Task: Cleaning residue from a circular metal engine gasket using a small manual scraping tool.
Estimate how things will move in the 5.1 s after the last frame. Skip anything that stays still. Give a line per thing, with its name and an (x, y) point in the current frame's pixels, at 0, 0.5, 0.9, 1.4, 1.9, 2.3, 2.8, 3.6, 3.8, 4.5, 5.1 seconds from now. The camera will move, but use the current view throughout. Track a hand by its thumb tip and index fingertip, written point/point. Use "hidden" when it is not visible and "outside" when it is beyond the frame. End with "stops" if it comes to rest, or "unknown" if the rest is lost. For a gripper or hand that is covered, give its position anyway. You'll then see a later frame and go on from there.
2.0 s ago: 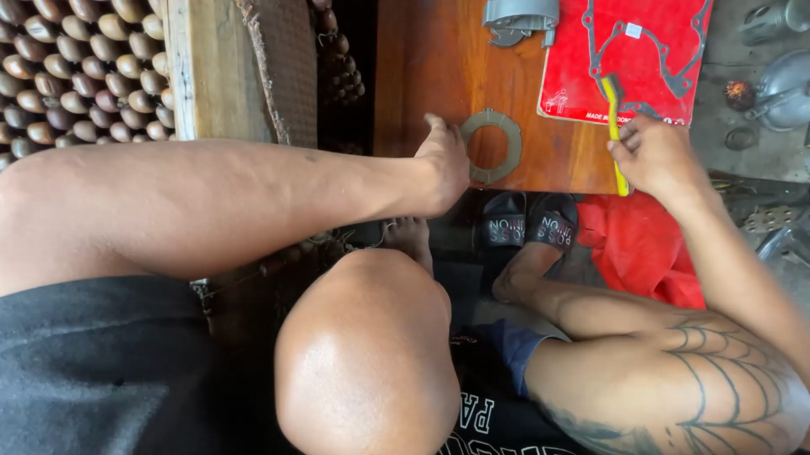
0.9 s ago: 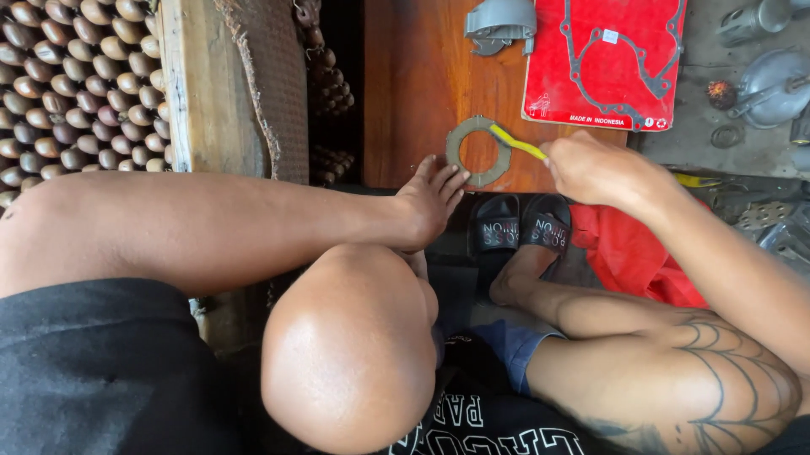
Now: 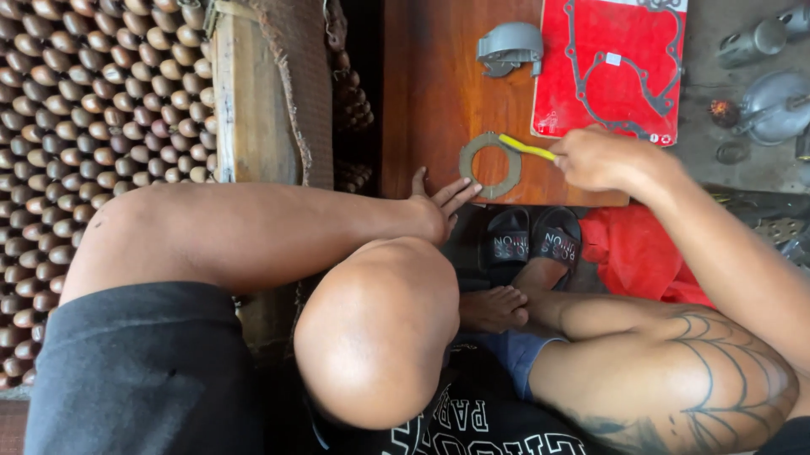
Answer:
yellow toothbrush: (542, 152) (538, 146) (550, 145) (528, 162) (532, 148) (524, 152) (517, 162) (534, 144) (531, 149) (534, 149) (529, 154)
left hand: (452, 221)/(470, 207) (451, 216)/(472, 199) (443, 225)/(467, 204) (453, 227)/(483, 203) (446, 199)/(478, 205) (432, 195)/(464, 195) (422, 213)/(454, 206) (435, 218)/(468, 206) (434, 217)/(467, 206) (427, 221)/(461, 209) (433, 216)/(466, 201)
right hand: (561, 159)/(557, 160) (548, 151)/(542, 159) (561, 149)/(557, 160) (540, 166)/(531, 173) (550, 153)/(536, 157) (543, 156)/(536, 170) (535, 169)/(532, 183) (544, 154)/(539, 167) (547, 158)/(538, 168) (550, 156)/(540, 163) (544, 160)/(533, 166)

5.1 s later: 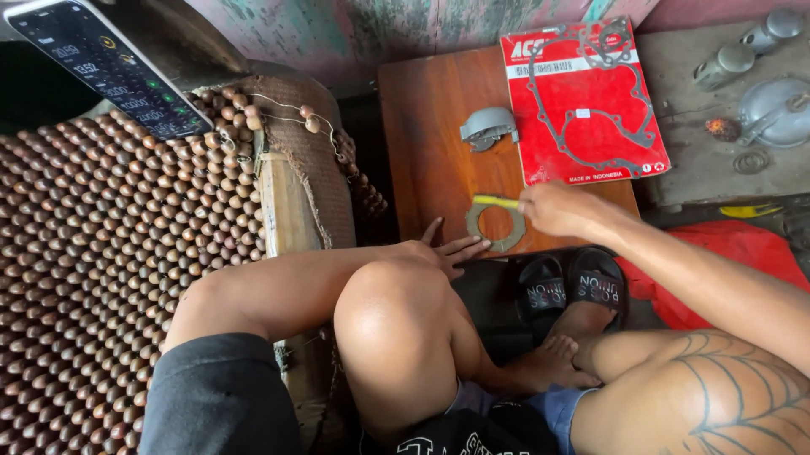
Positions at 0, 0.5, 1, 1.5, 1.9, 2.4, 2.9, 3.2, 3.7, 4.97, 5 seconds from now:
yellow toothbrush: (511, 203) (518, 199) (511, 215) (513, 222) (506, 204) (518, 235) (540, 224) (539, 220) (534, 225) (542, 209) (543, 210)
left hand: (444, 273)/(473, 255) (429, 287)/(459, 271) (420, 294)/(452, 280) (415, 291)/(447, 278) (478, 285)/(498, 266) (454, 242)/(474, 212) (453, 247)/(473, 212) (460, 251)/(479, 215) (467, 266)/(487, 250) stops
right hand: (523, 206)/(520, 213) (529, 201)/(526, 210) (532, 220)/(523, 223) (524, 220)/(523, 230) (518, 202)/(517, 212) (533, 227)/(539, 242) (554, 217)/(556, 223) (553, 214)/(556, 222) (549, 216)/(552, 226) (551, 208)/(557, 216) (554, 205)/(561, 214)

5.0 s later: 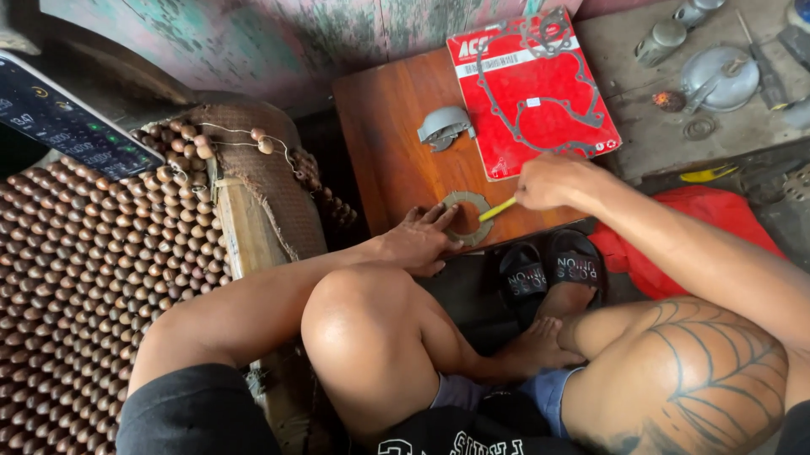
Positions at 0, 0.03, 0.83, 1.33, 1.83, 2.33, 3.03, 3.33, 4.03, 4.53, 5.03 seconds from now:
yellow toothbrush: (509, 202) (510, 203) (503, 217) (502, 223) (513, 204) (498, 193) (498, 229) (509, 191) (505, 212) (499, 227) (512, 215)
right hand: (516, 200)/(524, 207) (518, 197)/(527, 204) (514, 207)/(519, 212) (511, 215)/(514, 221) (529, 201)/(527, 209) (507, 189)/(512, 196) (509, 221)/(514, 231) (518, 186)/(521, 193) (514, 206)/(519, 209) (507, 220)/(513, 229) (526, 208)/(528, 211)

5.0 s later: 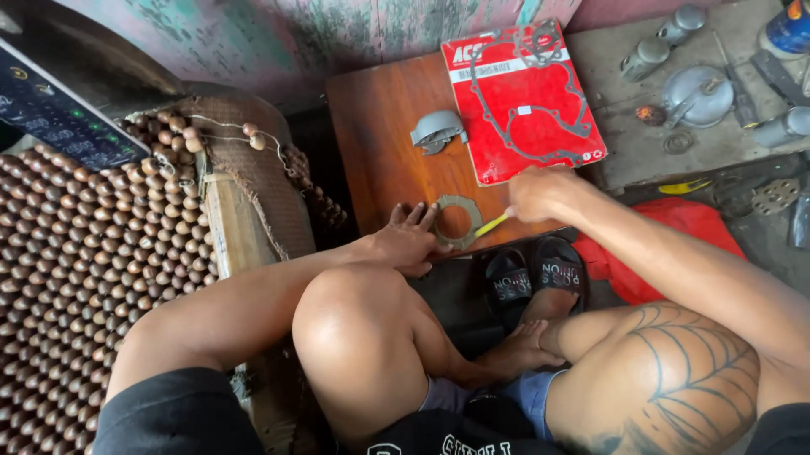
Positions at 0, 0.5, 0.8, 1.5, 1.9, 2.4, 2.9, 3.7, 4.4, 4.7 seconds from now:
right hand: (516, 211)/(518, 214) (510, 206)/(513, 214) (510, 206)/(514, 214) (514, 211)/(519, 218) (510, 216)/(515, 224) (512, 213)/(517, 221) (509, 208)/(515, 216) (503, 223)/(511, 235) stops

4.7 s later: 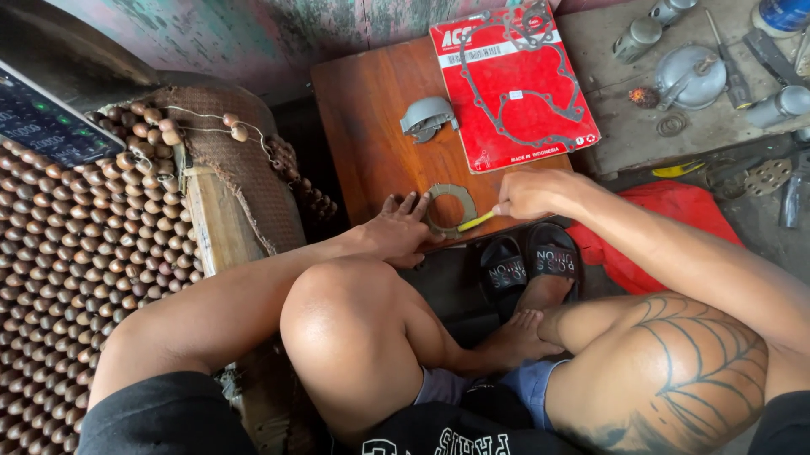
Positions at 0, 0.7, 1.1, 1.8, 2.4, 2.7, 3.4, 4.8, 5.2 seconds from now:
yellow toothbrush: (489, 215) (495, 182) (488, 176) (492, 175) (476, 173) (478, 182) (475, 168) (501, 200) (499, 196)
right hand: (498, 207)/(509, 221) (503, 177)/(508, 185) (497, 173)/(503, 176) (502, 173)/(505, 180) (483, 171)/(488, 178) (484, 178)/(494, 179) (488, 167)/(486, 172) (509, 194)/(519, 196) (507, 189)/(516, 193)

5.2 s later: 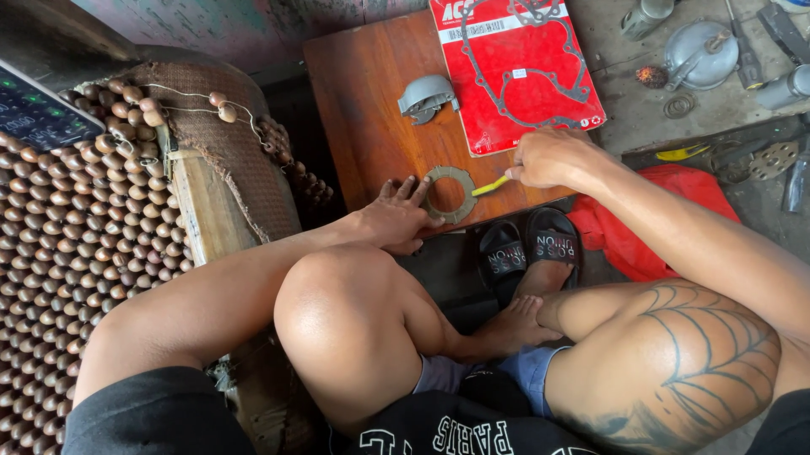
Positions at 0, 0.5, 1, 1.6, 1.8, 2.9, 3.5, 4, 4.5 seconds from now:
yellow toothbrush: (502, 179) (496, 168) (498, 174) (491, 182) (491, 182) (493, 176) (501, 179) (499, 170) (495, 164)
right hand: (511, 173)/(519, 177) (503, 162)/(510, 170) (508, 168)/(515, 176) (503, 174)/(512, 183) (503, 174)/(513, 185) (504, 167)/(514, 179) (510, 172)/(522, 183) (507, 166)/(522, 169) (499, 160)/(510, 167)

